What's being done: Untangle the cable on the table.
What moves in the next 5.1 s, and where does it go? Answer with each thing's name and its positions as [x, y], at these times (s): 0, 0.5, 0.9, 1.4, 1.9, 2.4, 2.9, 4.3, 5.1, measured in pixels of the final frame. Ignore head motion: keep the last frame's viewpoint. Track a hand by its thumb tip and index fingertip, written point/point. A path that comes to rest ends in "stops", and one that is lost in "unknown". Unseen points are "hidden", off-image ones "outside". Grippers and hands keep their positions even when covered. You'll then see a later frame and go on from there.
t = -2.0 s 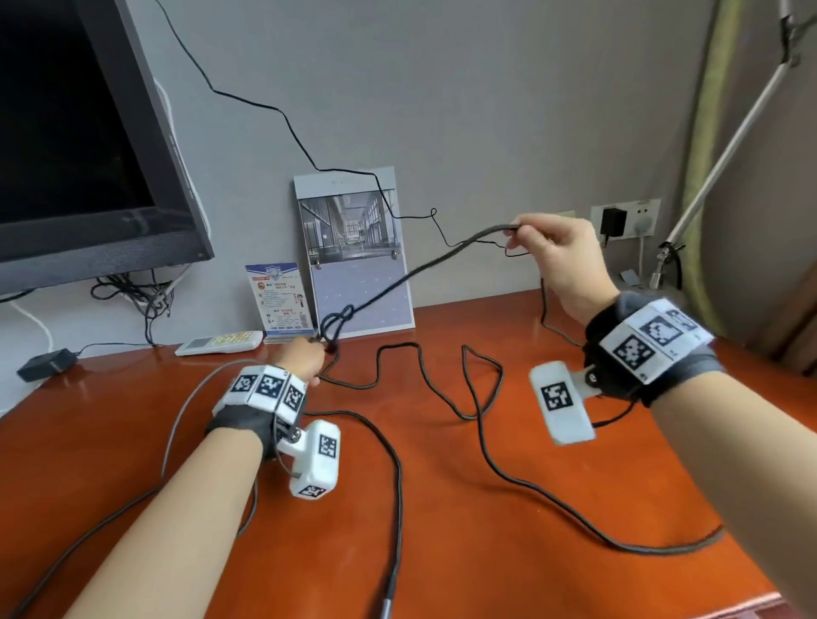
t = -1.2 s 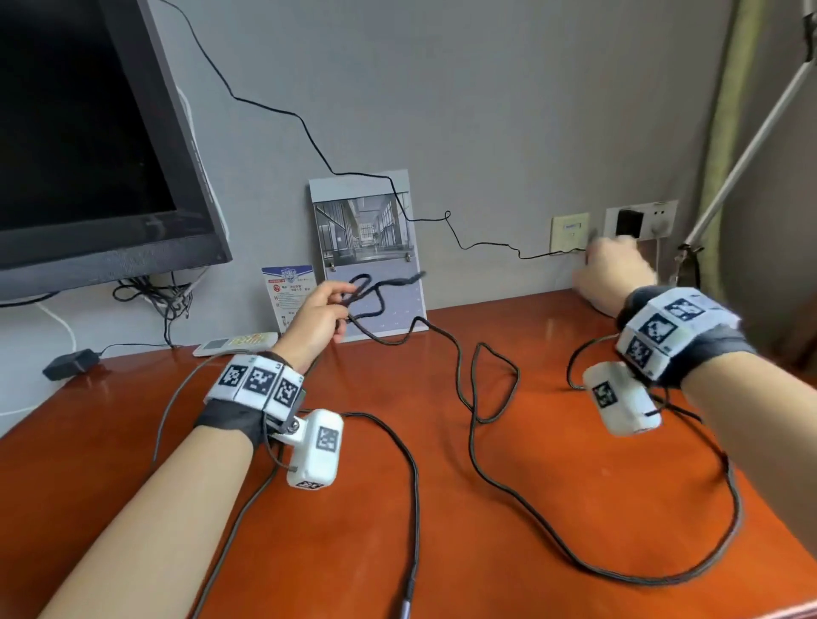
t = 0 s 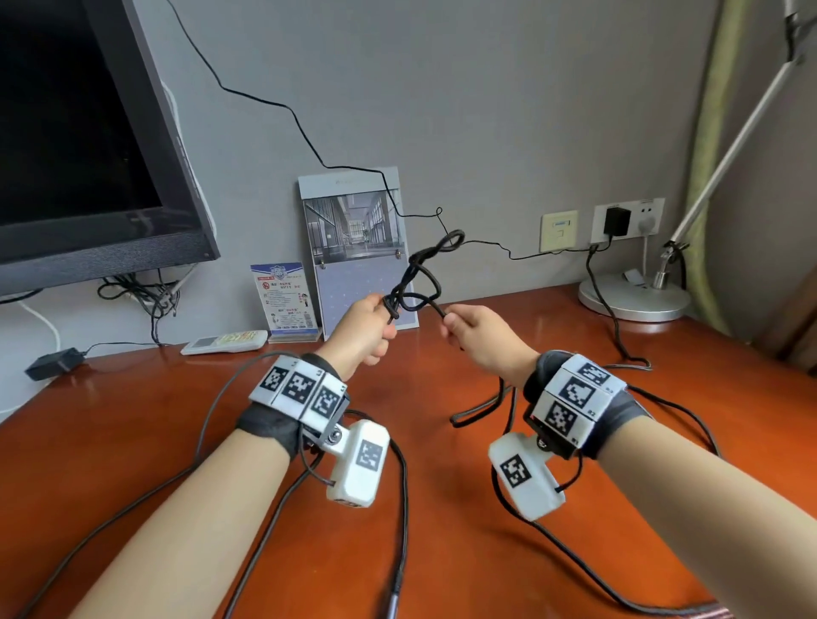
long black cable: [415, 287] [430, 306] [428, 310] [472, 326] [484, 341] [481, 339] [496, 367] [507, 371] [514, 348]
left hand: [390, 297]/[398, 309] [391, 314]/[411, 299] [405, 309]/[418, 299] [429, 312]/[433, 309] [402, 277]/[403, 277] [449, 320]/[453, 298] [393, 287]/[404, 274] [377, 280]/[397, 282] [435, 278]/[415, 304]
right hand: [445, 316]/[444, 339] [447, 315]/[442, 324] [422, 307]/[434, 330] [491, 307]/[480, 331] [496, 336]/[492, 350] [485, 327]/[480, 335] [508, 344]/[502, 344] [517, 342]/[524, 360] [537, 327]/[524, 347]

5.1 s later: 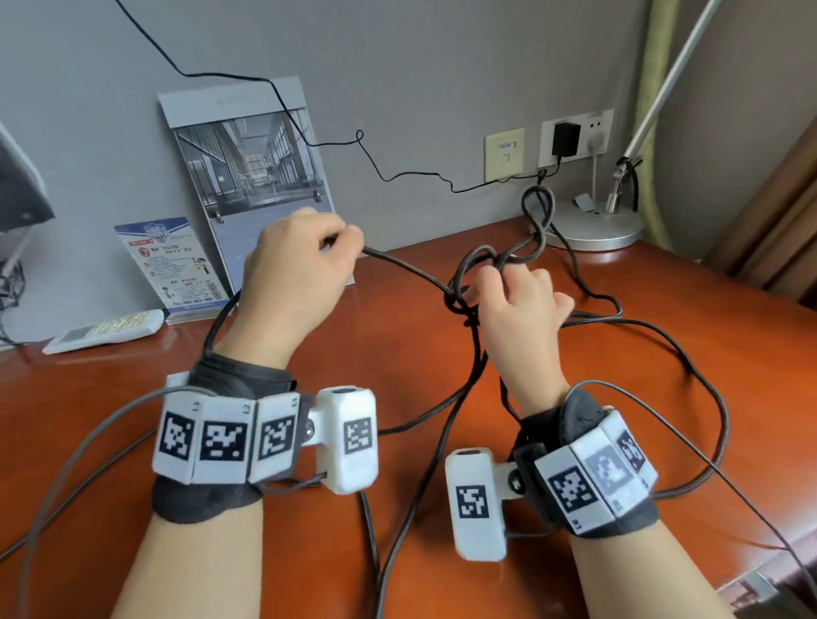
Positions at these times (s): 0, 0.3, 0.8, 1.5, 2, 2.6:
long black cable: [466, 304] [417, 295] [381, 304] [393, 347] [430, 349] [427, 310]
left hand: [351, 220]/[328, 259] [298, 216]/[297, 247] [230, 251]/[266, 268] [365, 335]/[419, 275] [424, 312]/[430, 310] [420, 285]/[426, 280]
right hand: [492, 273]/[478, 299] [476, 316]/[465, 264] [484, 251]/[461, 259] [427, 297]/[407, 307] [434, 300]/[438, 299] [436, 272]/[426, 282]

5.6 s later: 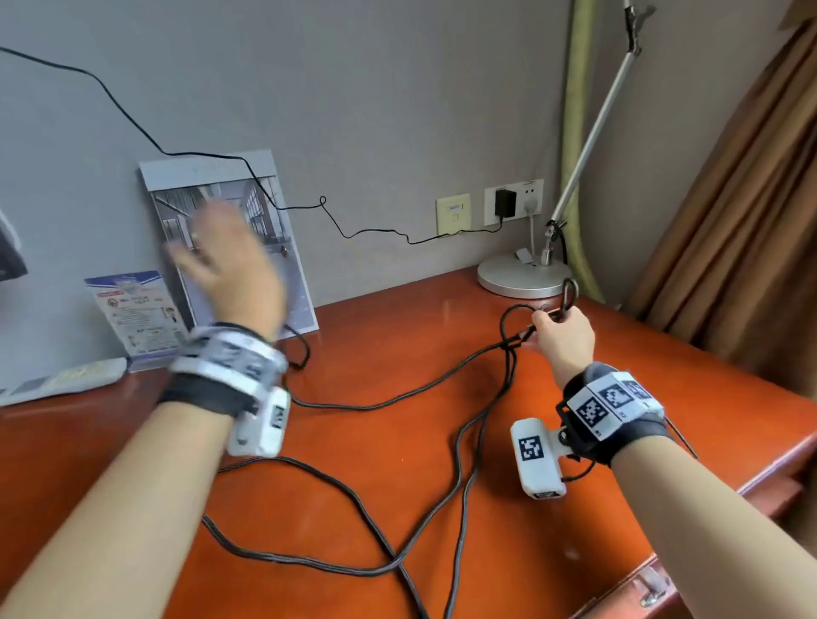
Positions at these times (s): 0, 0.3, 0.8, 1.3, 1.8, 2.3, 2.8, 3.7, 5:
long black cable: [506, 350] [489, 336] [520, 359] [498, 335] [501, 310] [448, 321] [393, 325] [390, 338] [215, 523]
left hand: [261, 272]/[235, 216] [468, 346]/[461, 335] [350, 300]/[347, 289] [492, 313]/[478, 330] [479, 318]/[481, 340] [411, 323]/[398, 337] [328, 318]/[329, 327] [341, 331]/[336, 335] [80, 482]/[106, 476]
right hand: [533, 311]/[533, 317] [514, 309]/[511, 315] [558, 318]/[562, 321] [534, 310]/[529, 296] [555, 304]/[559, 285] [535, 298]/[529, 269] [465, 337]/[482, 360] [482, 291]/[501, 318] [309, 449]/[281, 472]

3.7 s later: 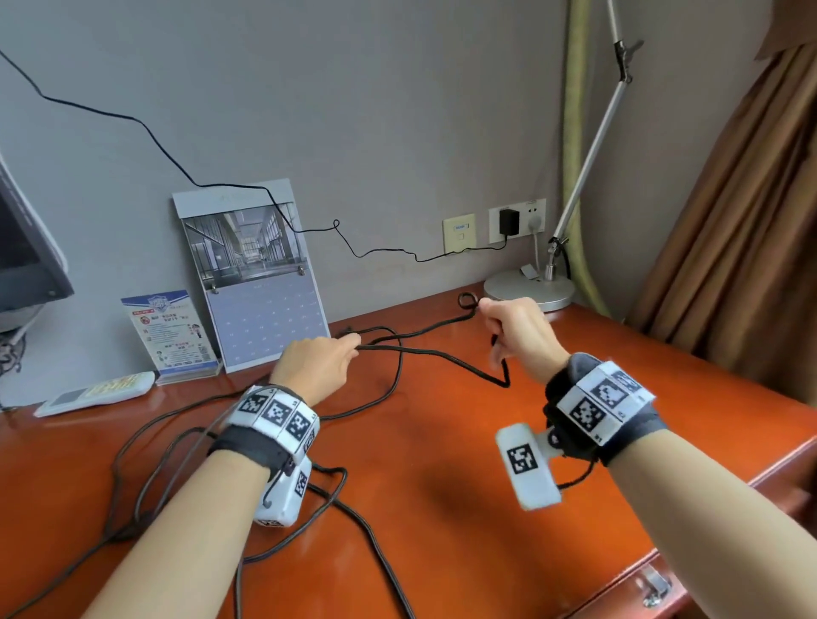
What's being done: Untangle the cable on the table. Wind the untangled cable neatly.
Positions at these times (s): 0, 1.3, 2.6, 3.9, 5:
long black cable: [398, 348] [241, 514] [295, 443] [288, 434] [291, 449]
left hand: [353, 343]/[349, 347] [124, 476]/[145, 472] [264, 503]/[259, 497] [140, 312]/[149, 303] [160, 307]/[172, 306]
right hand: [484, 304]/[501, 329] [325, 447]/[300, 467] [268, 537]/[271, 543] [313, 352]/[320, 342] [339, 314]/[351, 314]

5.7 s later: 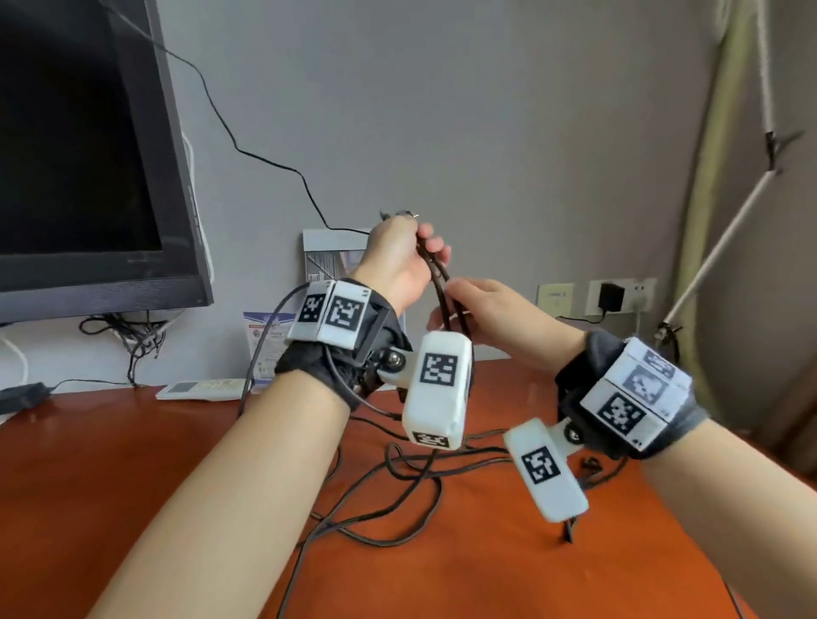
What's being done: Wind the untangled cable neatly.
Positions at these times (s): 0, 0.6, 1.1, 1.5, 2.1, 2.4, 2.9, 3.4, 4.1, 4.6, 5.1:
long black cable: [415, 466] [534, 462] [537, 467] [522, 464] [587, 480] [560, 468] [511, 417] [552, 438] [515, 461] [512, 399] [591, 510]
left hand: [412, 231]/[414, 221] [565, 256]/[556, 271] [513, 315]/[511, 329] [444, 242]/[454, 248] [606, 459]/[573, 470] [539, 392]/[500, 419] [423, 243]/[430, 260] [588, 300]/[576, 353] [492, 293]/[495, 357] [441, 234]/[462, 267] [556, 473]/[509, 482]
right hand: [444, 289]/[438, 311] [571, 378]/[582, 375] [546, 302]/[537, 297] [492, 380]/[503, 401] [598, 400]/[619, 391] [575, 351]/[587, 371] [486, 436]/[501, 465] [555, 413]/[571, 418] [489, 370]/[485, 378] [509, 452]/[533, 458] [553, 391]/[580, 387]

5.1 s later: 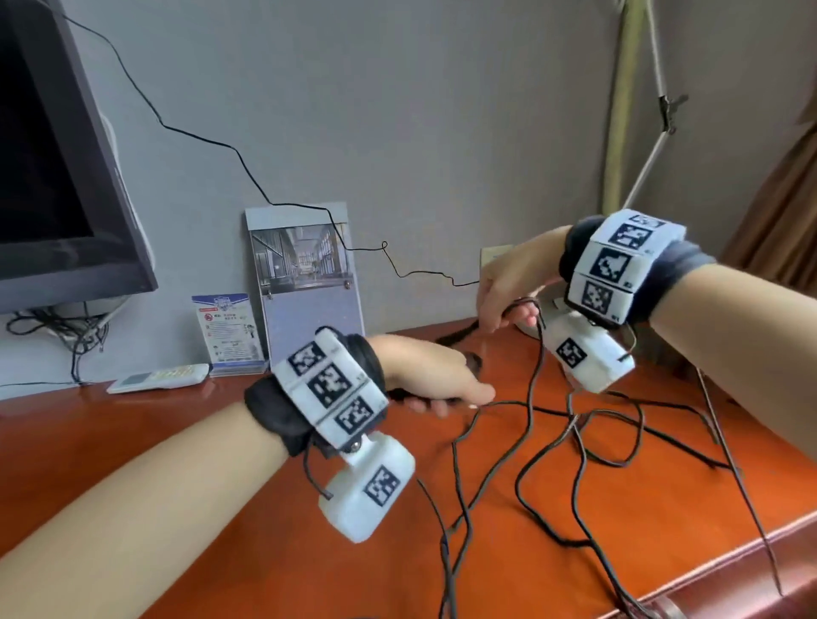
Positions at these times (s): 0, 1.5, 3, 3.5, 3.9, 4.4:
long black cable: [517, 415] [454, 310] [307, 247] [389, 175] [455, 293] [376, 251]
left hand: [489, 390]/[449, 401] [435, 361]/[411, 377] [274, 174]/[277, 180] [365, 18]/[367, 46] [461, 339]/[436, 335] [406, 271]/[390, 299]
right hand: [485, 327]/[504, 319] [486, 318]/[507, 327] [472, 277]/[463, 268] [402, 287]/[406, 294] [470, 290]/[475, 297] [442, 301]/[449, 301]

